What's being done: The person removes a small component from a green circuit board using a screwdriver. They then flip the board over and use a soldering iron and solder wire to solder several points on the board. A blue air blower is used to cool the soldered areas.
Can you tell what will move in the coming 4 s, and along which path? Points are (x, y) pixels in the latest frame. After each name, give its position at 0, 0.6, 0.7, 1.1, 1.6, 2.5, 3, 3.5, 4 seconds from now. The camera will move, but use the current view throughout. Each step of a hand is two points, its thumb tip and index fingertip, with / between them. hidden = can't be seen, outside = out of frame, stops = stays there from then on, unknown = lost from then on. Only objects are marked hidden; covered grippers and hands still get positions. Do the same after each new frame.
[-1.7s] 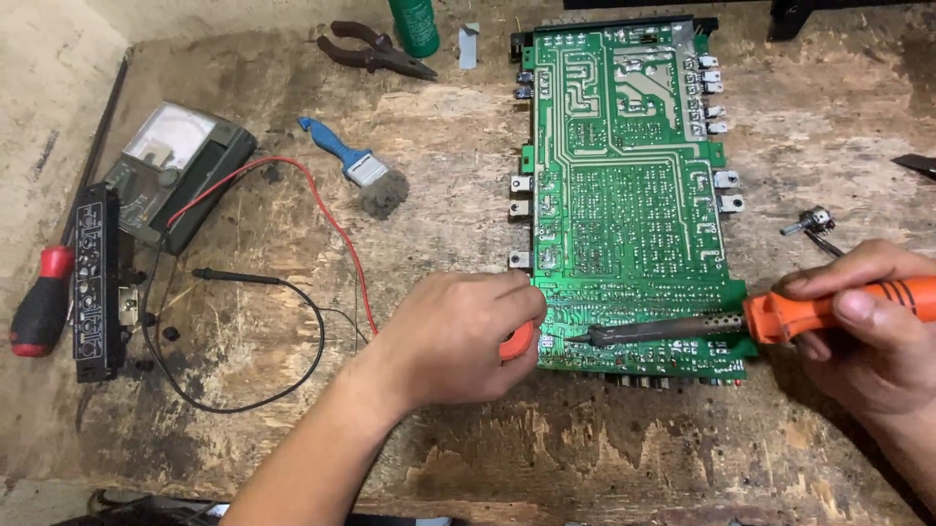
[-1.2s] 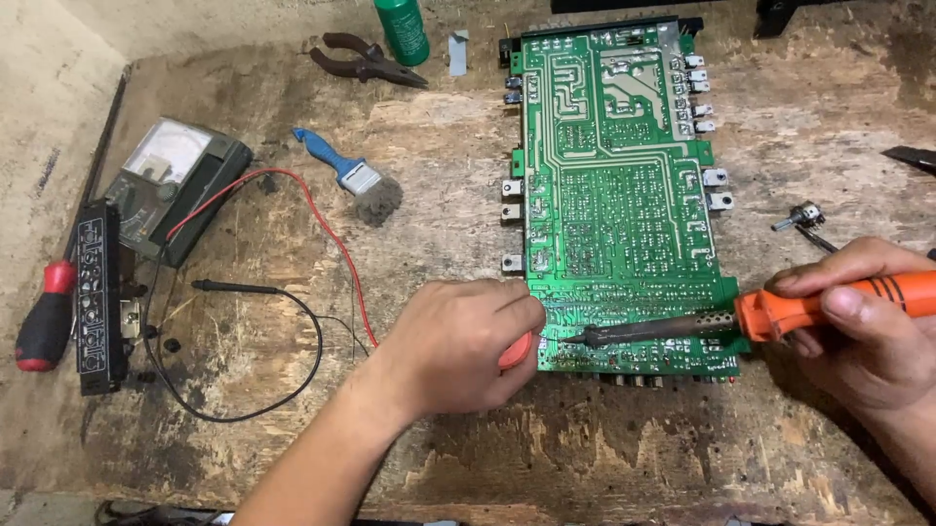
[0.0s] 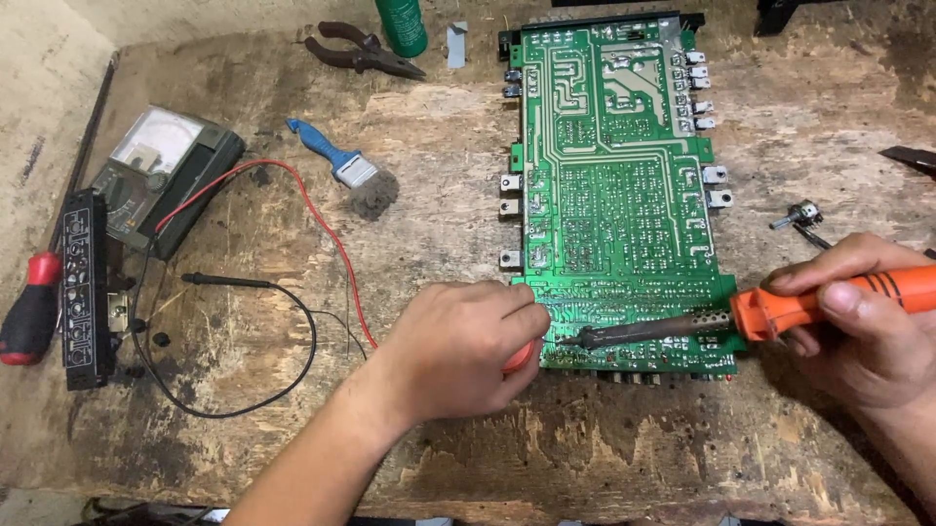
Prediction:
orange-handled soldering iron: (763, 313) (763, 317) (764, 319) (763, 322) (765, 320) (828, 260) (741, 287) (749, 288) (841, 314)
orange solder wire spool: (519, 357) (524, 358) (526, 358) (529, 362) (530, 363) (480, 313) (606, 363) (616, 415) (504, 389)
left hand: (530, 336)/(526, 337) (528, 338)/(536, 335) (523, 341)/(543, 333) (529, 349)/(550, 337) (526, 346)/(543, 336) (485, 293)/(513, 295) (628, 329)/(621, 312) (616, 444)/(646, 370) (522, 361)/(533, 358)
right hand: (832, 294)/(788, 286) (836, 303)/(791, 293) (838, 306)/(794, 294) (839, 305)/(791, 297) (838, 308)/(794, 297) (929, 269)/(857, 245) (721, 350)/(725, 311) (729, 343)/(737, 324) (934, 303)/(872, 296)

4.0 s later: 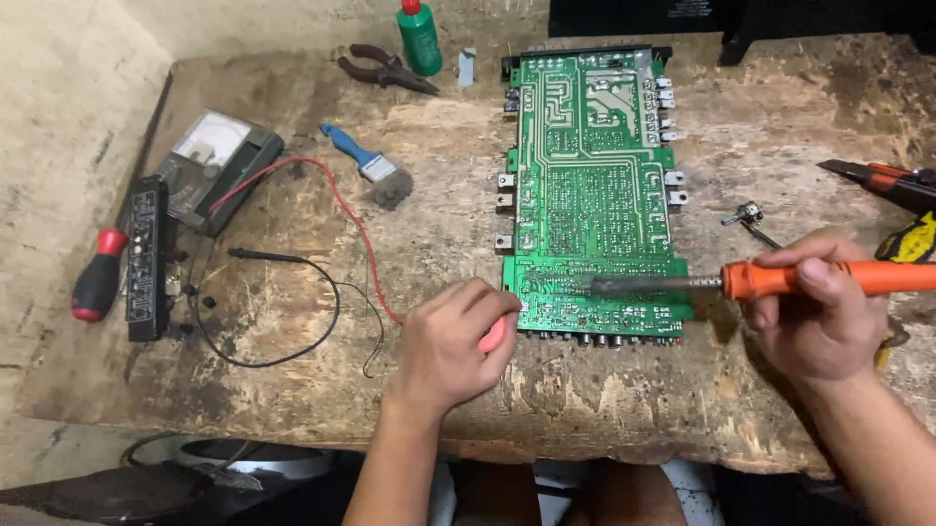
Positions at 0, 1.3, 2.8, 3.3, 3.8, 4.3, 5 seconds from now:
orange-handled soldering iron: (750, 281) (720, 296) (719, 298) (710, 283) (713, 282) (715, 282) (709, 295)
orange solder wire spool: (493, 335) (505, 333) (503, 333) (505, 331) (515, 329) (502, 323) (508, 331)
right hand: (809, 269)/(773, 267) (753, 282)/(727, 282) (760, 280)/(732, 282) (748, 258)/(727, 268) (751, 258)/(730, 267) (755, 260)/(735, 266) (751, 273)/(725, 277)

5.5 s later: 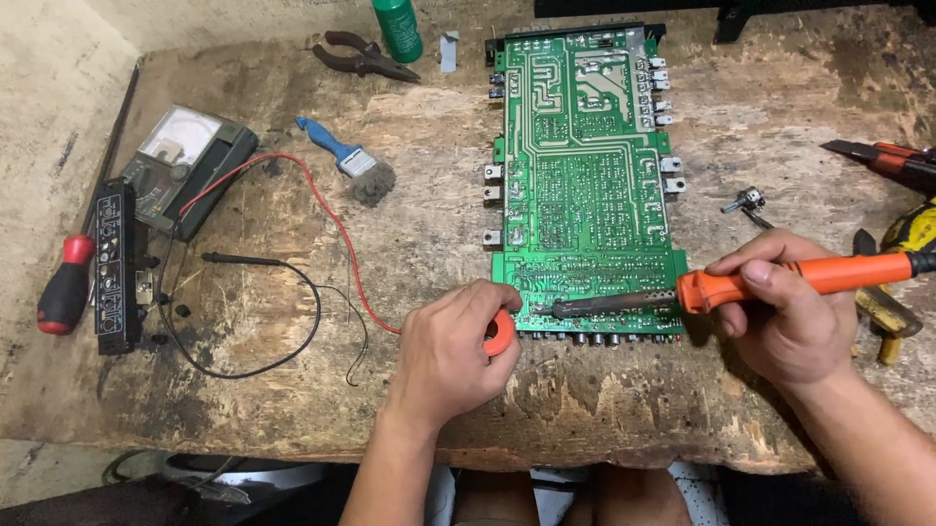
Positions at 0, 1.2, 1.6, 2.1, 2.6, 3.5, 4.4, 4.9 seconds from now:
orange-handled soldering iron: (708, 291) outside (828, 486) (740, 525) (803, 274) (716, 302) (717, 300) (724, 303)
orange solder wire spool: (499, 333) (390, 285) stops
blue and yellow desoldering pump (air blower): hidden outside (646, 388) outside (572, 458) (372, 163) (405, 175) (402, 176)
left hand: (507, 328)/(514, 304) (547, 430)/(529, 418) (736, 434)/(727, 382) outside (608, 509)/(580, 438) (319, 184)/(403, 124) (357, 202)/(437, 141) (372, 192)/(433, 159)
right hand: (752, 269)/(721, 273) outside outside outside (911, 323)/(822, 259) (781, 298)/(735, 281) (778, 292)/(736, 279) (790, 293)/(743, 281)

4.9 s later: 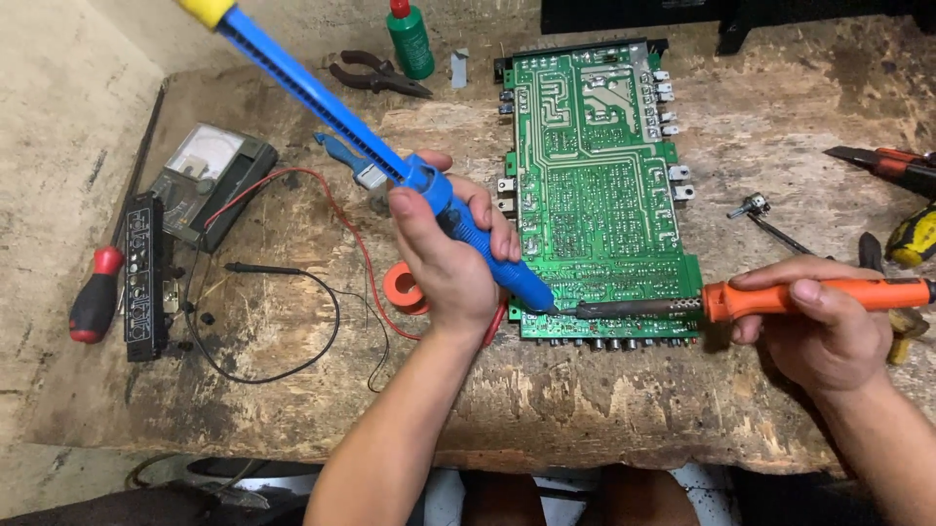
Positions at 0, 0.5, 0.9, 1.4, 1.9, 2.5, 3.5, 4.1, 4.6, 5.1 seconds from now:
orange-handled soldering iron: (730, 301) (830, 256) (768, 420) (711, 314) (730, 295) (722, 300) (790, 278) (595, 439) (733, 282) (723, 293)
blue and yellow desoldering pump (air blower): (421, 183) (556, 405) outside (577, 487) (372, 164) (392, 181) (342, 332) (628, 525) (348, 152) (383, 186)
left hand: (395, 198)/(450, 166) (582, 454)/(574, 395) outside/(579, 504) outside/(580, 448) (322, 183)/(396, 118) (349, 210)/(426, 149) (437, 385)/(421, 305) outside/(581, 476) (295, 188)/(391, 124) (334, 213)/(418, 153)
right hand: (794, 290)/(748, 279) (935, 353)/(867, 254) outside/(769, 439) (771, 366)/(710, 338) (801, 274)/(749, 271) (790, 280)/(739, 278) (912, 282)/(821, 264) outside/(616, 452) (794, 276)/(756, 270) (779, 279)/(737, 274)

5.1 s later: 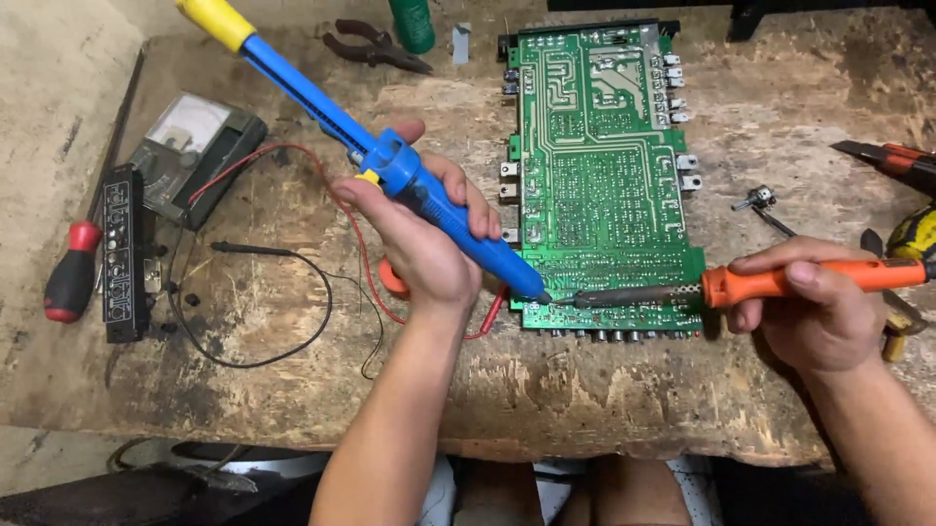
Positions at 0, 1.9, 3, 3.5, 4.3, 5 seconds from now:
orange-handled soldering iron: (731, 285) (648, 402) (744, 308) (739, 308) (770, 308) (731, 386)
blue and yellow desoldering pump (air blower): (390, 164) (575, 444) (386, 210) (390, 216) (396, 240) (605, 506)
left hand: (340, 190)/(427, 129) (587, 424)/(575, 419) (340, 265)/(408, 160) (345, 270)/(414, 166) (367, 291)/(422, 192) outside/(603, 461)
right hand: (789, 273)/(747, 266) (709, 489)/(640, 421) (806, 313)/(762, 284) (805, 312)/(760, 287) (848, 317)/(799, 297) (816, 466)/(732, 404)

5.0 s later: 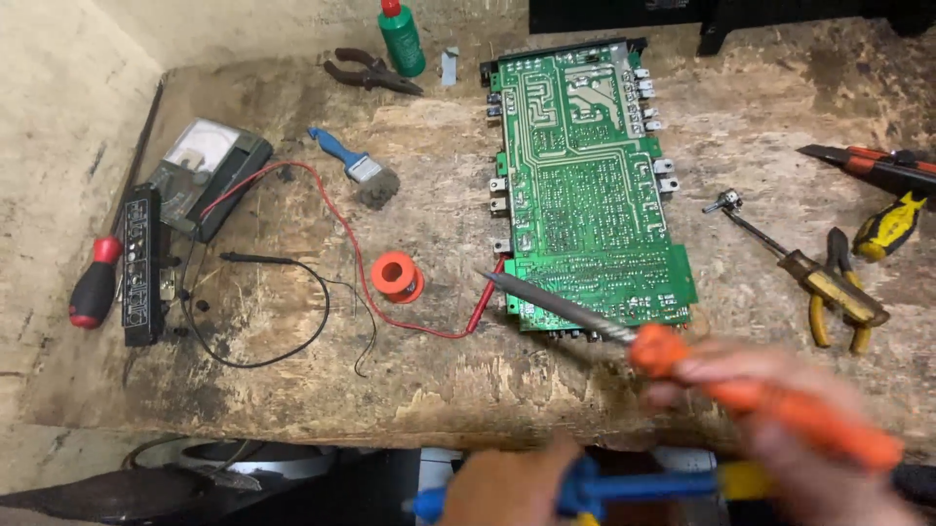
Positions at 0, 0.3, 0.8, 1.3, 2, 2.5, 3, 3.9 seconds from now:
orange-handled soldering iron: (668, 357) (608, 351) (715, 273) (717, 275) (714, 269) (711, 268) (712, 269) (738, 284)
blue and yellow desoldering pump (air blower): (585, 489) (601, 465) (322, 217) (364, 225) (376, 230) (376, 232) (393, 244) (583, 502)
left hand: (585, 512)/(585, 447) (591, 495)/(588, 415) (269, 262)/(340, 161) (323, 262)/(379, 179) (334, 270)/(388, 182) (337, 274)/(389, 185) (371, 295)/(409, 201) outside/(578, 478)
right hand: (736, 420)/(671, 373) (721, 374)/(641, 352) (773, 249)/(730, 251) (771, 247)/(732, 254) (771, 238)/(729, 248) (765, 235)/(724, 247) (765, 237)/(721, 247) (840, 307)/(757, 288)

